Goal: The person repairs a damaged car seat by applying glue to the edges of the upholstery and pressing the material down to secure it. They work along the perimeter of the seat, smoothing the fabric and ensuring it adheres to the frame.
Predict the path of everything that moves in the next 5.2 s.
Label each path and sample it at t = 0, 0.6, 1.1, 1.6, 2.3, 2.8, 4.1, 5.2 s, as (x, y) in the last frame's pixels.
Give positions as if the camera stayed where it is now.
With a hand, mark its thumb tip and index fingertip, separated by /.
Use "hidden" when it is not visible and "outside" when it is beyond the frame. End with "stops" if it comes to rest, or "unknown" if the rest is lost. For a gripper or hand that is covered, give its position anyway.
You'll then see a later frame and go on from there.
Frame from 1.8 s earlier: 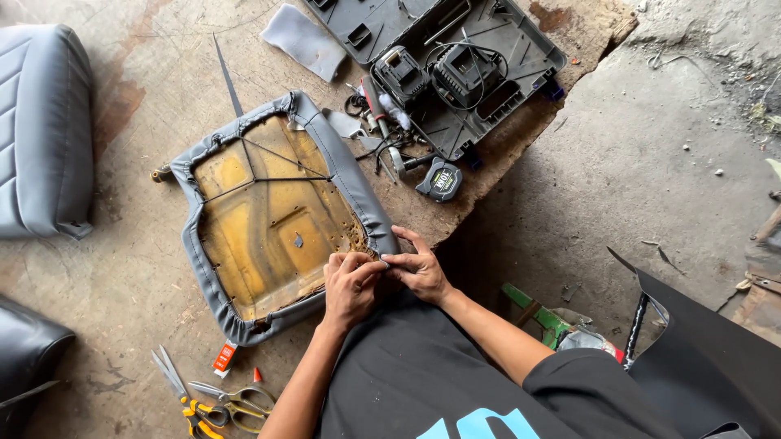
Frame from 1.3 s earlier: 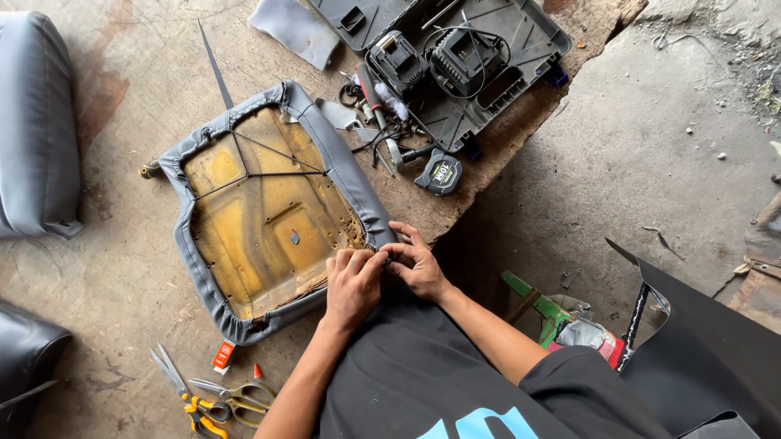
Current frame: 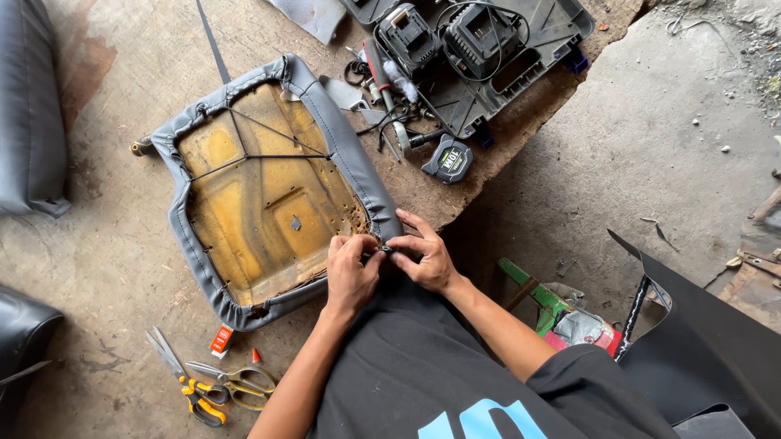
right hand: (391, 256)/(388, 244) (388, 258)/(384, 243) (386, 252)/(384, 242) (386, 252)/(389, 236) (386, 250)/(391, 243) (384, 251)/(388, 240) (386, 245)/(388, 240) (385, 245)/(394, 226)

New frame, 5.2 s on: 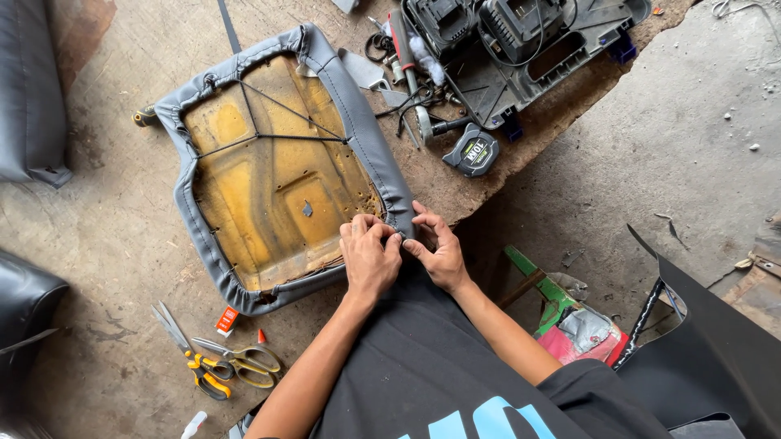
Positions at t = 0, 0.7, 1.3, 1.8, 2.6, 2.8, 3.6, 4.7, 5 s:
gray upholstered car seat with yellow base: (278, 173) (281, 173) (281, 188) (261, 205) (194, 438) (227, 436) (218, 430) (245, 401) (213, 407)
left hand: (397, 239)/(393, 240) (398, 238)/(392, 242) (400, 241)/(386, 242) (381, 268)/(362, 249) outside (124, 437)/(156, 417) outside/(147, 422) outside/(167, 432) outside
right hand: (401, 241)/(411, 222) (403, 240)/(413, 212) (420, 234)/(376, 214) (396, 251)/(356, 233) outside/(192, 421) outside/(218, 408) outside/(174, 413) (179, 432)/(160, 431) (165, 432)/(155, 427)

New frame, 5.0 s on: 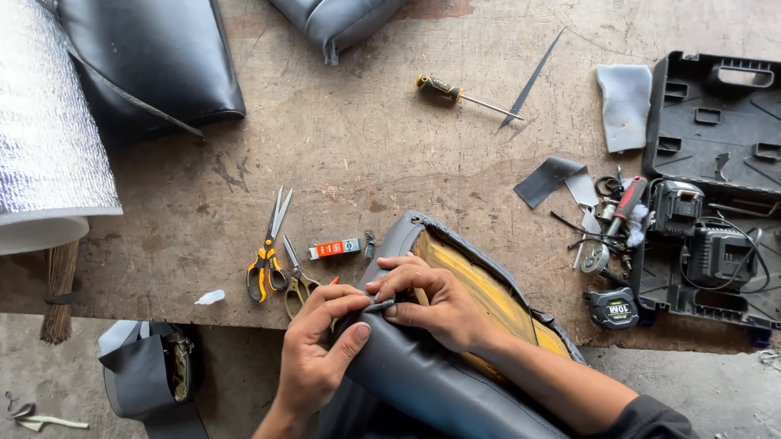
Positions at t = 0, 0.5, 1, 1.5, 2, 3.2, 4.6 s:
gray upholstered car seat with yellow base: (458, 332) (450, 323) (440, 320) (441, 324) (417, 330) (411, 316) (450, 328)
small white glue bottle: (211, 298) (211, 298) (211, 298) (211, 298) (211, 298) (217, 300) (296, 332)
left hand: (366, 324)/(369, 303) (367, 325)/(374, 311) (363, 321)/(378, 317) (360, 320)/(378, 317) (284, 303)/(291, 287) (233, 308)/(205, 316) (296, 340)/(292, 320)
right hand: (386, 313)/(381, 303) (391, 317)/(385, 312) (395, 311)/(382, 310) (386, 310)/(380, 307) (405, 316)/(383, 315) (397, 388)/(388, 299) (367, 396)/(368, 306)

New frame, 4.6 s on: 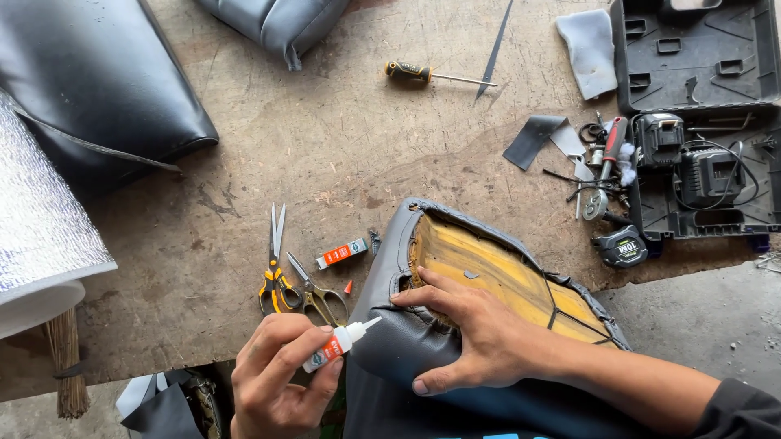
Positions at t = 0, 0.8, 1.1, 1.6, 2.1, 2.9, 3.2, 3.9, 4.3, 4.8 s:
gray upholstered car seat with yellow base: (482, 305) (493, 305) (494, 305) (497, 305) stops
small white glue bottle: (336, 345) (363, 336) (369, 336) stops
left hand: (337, 353)/(327, 335) (360, 330)/(362, 326) (366, 330)/(370, 329) (372, 328)/(373, 331) (371, 330)/(372, 332) (372, 328)/(373, 330) (372, 327)/(376, 327) (369, 327)/(370, 328) stops

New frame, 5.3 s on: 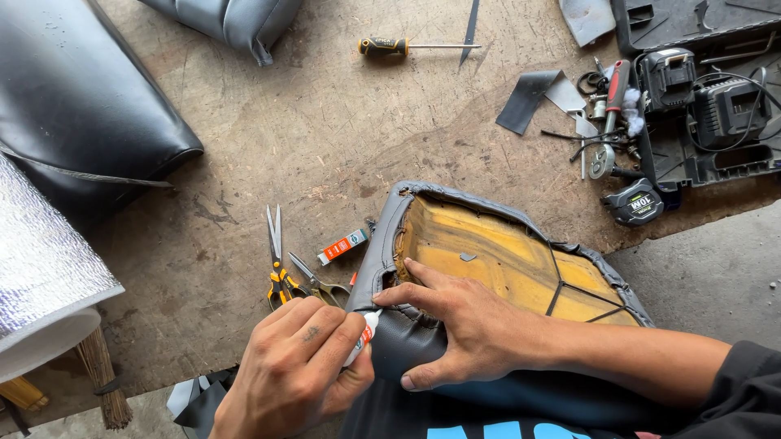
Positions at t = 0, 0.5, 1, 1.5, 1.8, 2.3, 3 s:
gray upholstered car seat with yellow base: (488, 289) (484, 287) (472, 284) (457, 293) (448, 295) (428, 301) (420, 270)
small white glue bottle: (360, 337) (319, 344) (277, 322) (250, 308) (222, 315) (222, 325) (237, 316)
left hand: (358, 327)/(361, 327) (325, 352)/(316, 333) (278, 337)/(273, 316) (258, 321)/(244, 309) (224, 327)/(222, 300) (233, 326)/(229, 326) (245, 314)/(240, 323)
right hand: (407, 388)/(375, 303) (407, 384)/(376, 301) (405, 384)/(373, 300) (401, 385)/(375, 303) (400, 385)/(376, 300) (409, 379)/(381, 297) (411, 353)/(391, 281)

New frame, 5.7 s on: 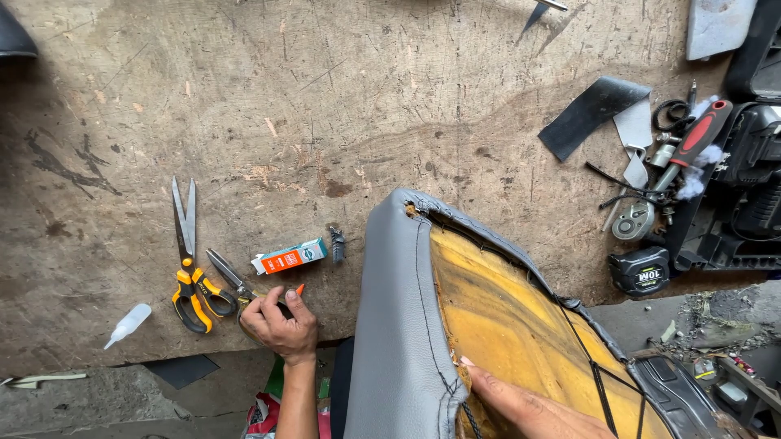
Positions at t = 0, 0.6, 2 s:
gray upholstered car seat with yellow base: (494, 341) (495, 407) outside
left hand: (287, 294)/(279, 288) (314, 300)/(276, 289) (66, 429)/(71, 419)
right hand: outside/(477, 360) outside outside

